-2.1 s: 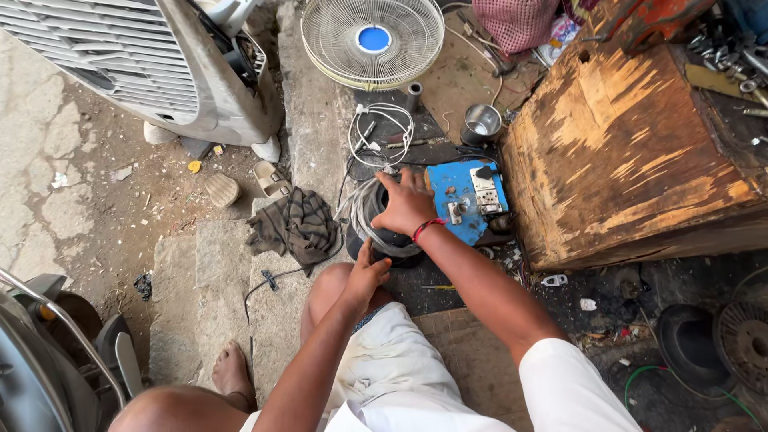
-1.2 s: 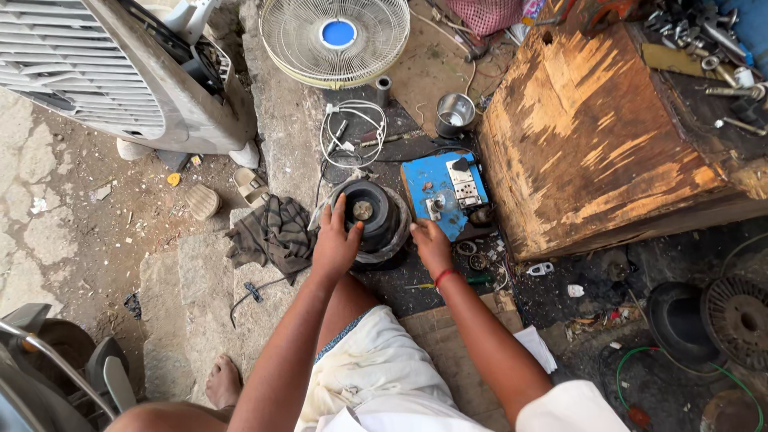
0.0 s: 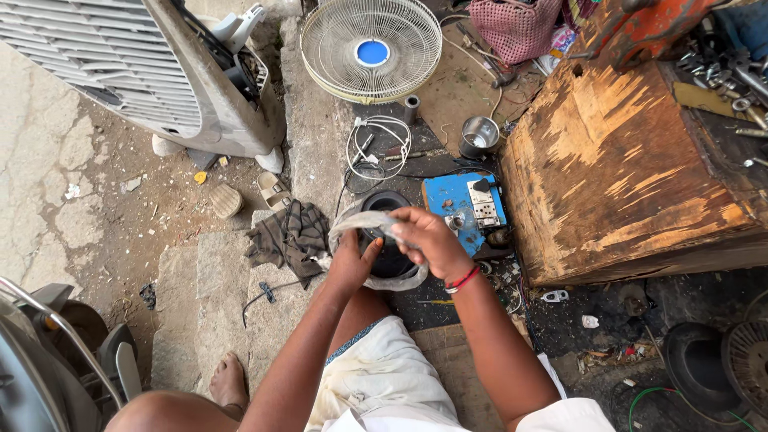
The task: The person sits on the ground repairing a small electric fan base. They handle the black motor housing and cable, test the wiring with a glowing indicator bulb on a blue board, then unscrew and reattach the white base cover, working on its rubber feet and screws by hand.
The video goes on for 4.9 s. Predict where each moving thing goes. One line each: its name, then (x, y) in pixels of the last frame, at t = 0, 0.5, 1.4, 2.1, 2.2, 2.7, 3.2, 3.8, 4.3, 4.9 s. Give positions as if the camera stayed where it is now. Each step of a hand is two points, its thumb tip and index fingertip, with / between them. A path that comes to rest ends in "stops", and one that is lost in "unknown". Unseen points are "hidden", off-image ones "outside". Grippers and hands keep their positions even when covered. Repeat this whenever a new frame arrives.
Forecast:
grey plastic-wrapped power cable: (370, 221) (412, 245) (493, 232) (348, 241) (376, 203) (383, 189) (364, 163) (375, 166) (377, 136) (386, 127)
left hand: (378, 240)/(356, 222) (359, 270)/(353, 254) (413, 172)/(423, 143) (200, 223)/(208, 212) (290, 232)/(284, 212) (346, 221)/(350, 220) (350, 225)/(359, 222) (333, 229)/(337, 233) (356, 210)/(360, 212) (376, 207)/(369, 198)
right hand: (396, 227)/(388, 221) (449, 252)/(437, 245) (589, 332)/(583, 291) (524, 291)/(524, 274) (519, 274)/(518, 268) (438, 264)/(437, 252) (395, 235)/(402, 214) (437, 230)/(438, 221) (423, 219)/(428, 193) (413, 199)/(411, 192)

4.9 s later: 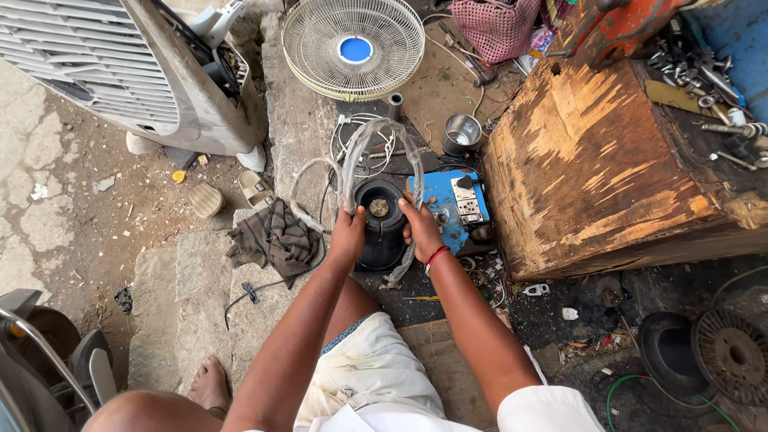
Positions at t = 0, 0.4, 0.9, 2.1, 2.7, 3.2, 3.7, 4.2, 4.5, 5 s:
grey plastic-wrapped power cable: (374, 124) (384, 130) (399, 136) (374, 192) (312, 252) (244, 250) (362, 180) (344, 247) (375, 267) (379, 268)
left hand: (363, 204)/(356, 195) (359, 191)/(357, 190) (365, 186)/(366, 181) (328, 203)/(327, 189) (216, 184)/(226, 163) (94, 213)/(94, 194) (257, 121)/(263, 127) (276, 258)/(274, 271) (377, 293)/(365, 258) (433, 286)/(438, 261)
right hand: (400, 196)/(399, 189) (396, 213)/(405, 204) (391, 221)/(403, 215) (408, 251)/(398, 237) (386, 300)/(385, 270) (401, 293)/(398, 269) (517, 279)/(522, 229) (479, 268)/(486, 214) (448, 266)/(461, 215) (541, 250)/(552, 235)

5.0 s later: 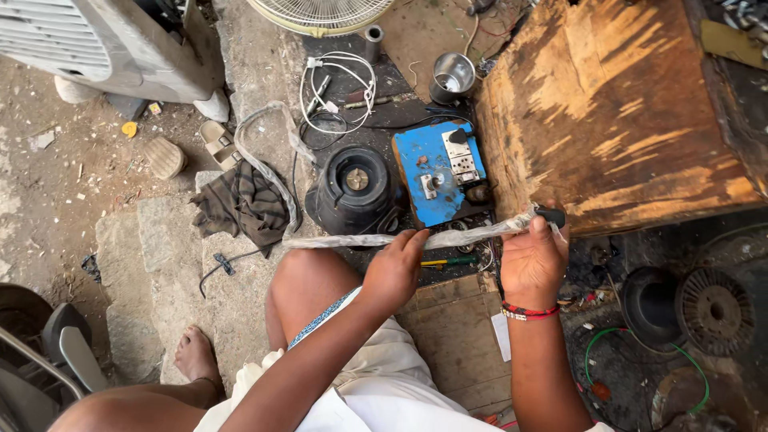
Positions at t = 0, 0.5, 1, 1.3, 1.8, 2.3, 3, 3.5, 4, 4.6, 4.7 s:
grey plastic-wrapped power cable: (360, 241) (383, 286) (389, 263) (387, 263) (406, 296) (425, 304) (416, 298) (408, 293) (430, 318) (424, 314) (424, 313)
left hand: (420, 256)/(425, 229) (463, 320)/(462, 274) (358, 304)/(348, 262) (269, 309)/(259, 273) (269, 326)/(266, 297) (331, 228)/(306, 191) (337, 157)/(327, 143) (316, 181)/(298, 168) (316, 183)/(295, 166) (335, 218)/(298, 187) (336, 222)/(300, 191)
right hand: (539, 220)/(551, 201) (518, 231)/(535, 223) (519, 206)/(540, 178) (527, 178)/(544, 154) (479, 201)/(477, 188) (418, 218)/(414, 195) (383, 223)/(387, 172) (382, 212)/(368, 170) (465, 217)/(458, 221) (438, 205)/(453, 209) (438, 204)/(453, 208)

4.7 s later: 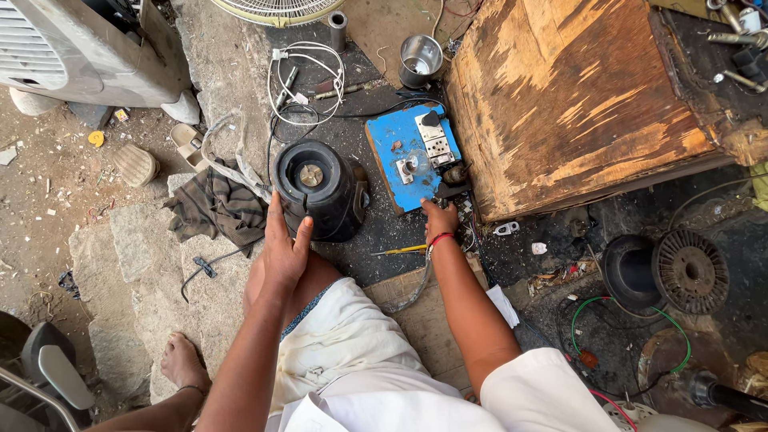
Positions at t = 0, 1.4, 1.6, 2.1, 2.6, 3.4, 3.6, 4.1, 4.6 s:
grey plastic-wrapped power cable: (410, 298) (410, 278) (410, 280) (412, 280) (390, 252) (373, 228) stops
right hand: (416, 189)/(431, 191) (443, 175)/(461, 167) (441, 178)/(454, 168) (455, 181)/(460, 175) (458, 151)/(463, 131) (423, 155)/(414, 131) (424, 157)/(413, 134) (427, 159)/(411, 142) (423, 160)/(412, 144)

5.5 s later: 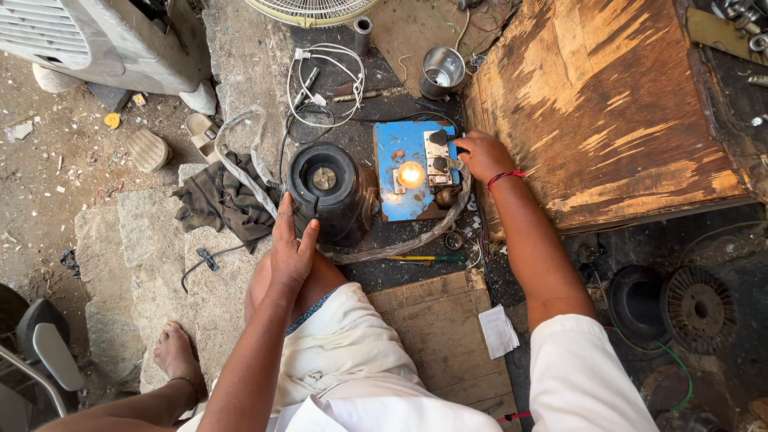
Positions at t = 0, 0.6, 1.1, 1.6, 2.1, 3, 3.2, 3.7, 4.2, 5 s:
right hand: (452, 153)/(446, 138) (456, 148)/(456, 137) (400, 221)/(403, 213) (368, 202)/(374, 192) (371, 203)/(374, 191) (369, 195)/(374, 213) (369, 195)/(372, 211) (369, 196)/(373, 213) (370, 196)/(371, 209) (369, 201)/(375, 193)

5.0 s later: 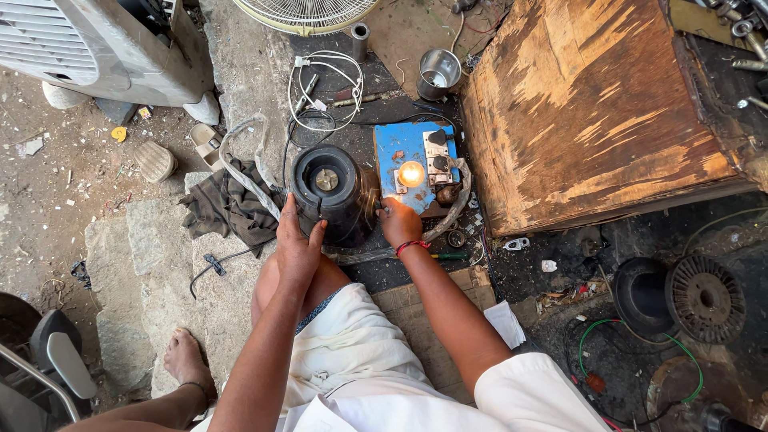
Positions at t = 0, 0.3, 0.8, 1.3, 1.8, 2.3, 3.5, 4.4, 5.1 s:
grey plastic-wrapped power cable: (372, 256) (372, 256) (372, 256) (393, 251) (392, 249) (393, 249) (427, 336) (238, 180) (238, 180)
left hand: (325, 218)/(287, 186) (325, 220)/(287, 188) (326, 222)/(287, 190) (326, 225)/(287, 192) (326, 226)/(287, 195) (326, 225)/(287, 195) (322, 218)/(287, 181) (302, 173)/(282, 149) (307, 174)/(288, 156)
right hand: (370, 202)/(376, 194) (374, 203)/(376, 194) (451, 183)/(455, 177) (439, 168)/(442, 141) (439, 176)/(443, 150) (441, 172)/(444, 147) (500, 296)/(505, 307) (365, 218)/(370, 209) (357, 198)/(349, 203)

